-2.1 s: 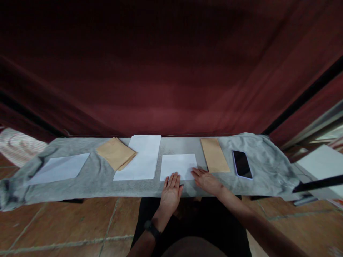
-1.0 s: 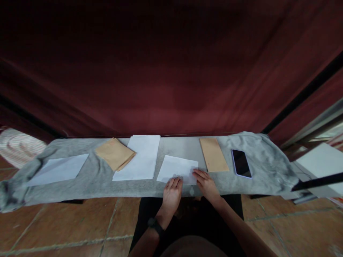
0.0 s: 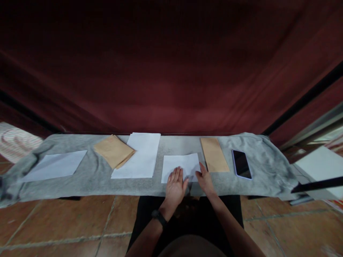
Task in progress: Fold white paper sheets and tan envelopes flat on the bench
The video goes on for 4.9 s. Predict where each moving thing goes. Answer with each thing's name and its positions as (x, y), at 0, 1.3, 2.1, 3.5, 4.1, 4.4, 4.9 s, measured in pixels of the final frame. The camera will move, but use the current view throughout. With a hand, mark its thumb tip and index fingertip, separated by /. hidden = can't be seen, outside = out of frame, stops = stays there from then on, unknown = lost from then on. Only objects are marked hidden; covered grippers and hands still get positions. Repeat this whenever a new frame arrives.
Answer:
left hand: (187, 179)/(183, 170) (172, 169)/(168, 160) (174, 177)/(169, 167) (179, 169)/(177, 159) (176, 173)/(172, 164) (167, 169)/(164, 160) (164, 168)/(163, 163)
right hand: (197, 171)/(197, 162) (186, 169)/(192, 158) (184, 182)/(184, 171) (192, 186)/(196, 175) (189, 182)/(193, 170) stops

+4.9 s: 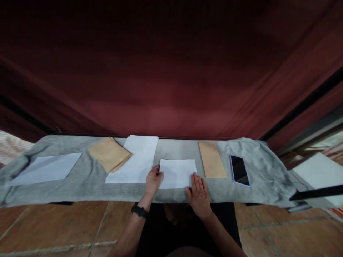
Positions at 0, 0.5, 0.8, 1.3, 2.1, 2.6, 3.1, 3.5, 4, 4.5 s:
folded white paper sheet: (178, 173) (179, 174) (177, 171) (182, 163) (179, 173) (180, 170) stops
left hand: (161, 173)/(160, 167) (164, 173)/(161, 169) (161, 171)/(164, 170) (167, 171)/(168, 172) (167, 165)/(167, 157) (187, 188)/(186, 175) (190, 192)/(191, 178) (188, 192)/(190, 179) (182, 188)/(183, 176) (178, 174)/(179, 165)
right hand: (187, 189)/(192, 175) (176, 188)/(174, 176) (178, 182)/(172, 172) (190, 162)/(187, 161) (197, 180)/(198, 180) (198, 181)/(201, 173) (195, 185)/(196, 177) (186, 184)/(184, 175) (183, 185)/(184, 172) (183, 173)/(181, 166)

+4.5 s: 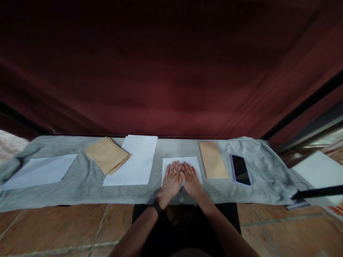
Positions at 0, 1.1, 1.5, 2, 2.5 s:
left hand: (179, 176)/(180, 165) (174, 169)/(174, 161) (174, 163)/(174, 159) (173, 163)/(172, 162) (164, 168)/(164, 171)
right hand: (183, 175)/(182, 166) (186, 193)/(184, 181) (187, 197)/(185, 185) (189, 196)/(186, 184) (189, 195)/(184, 180)

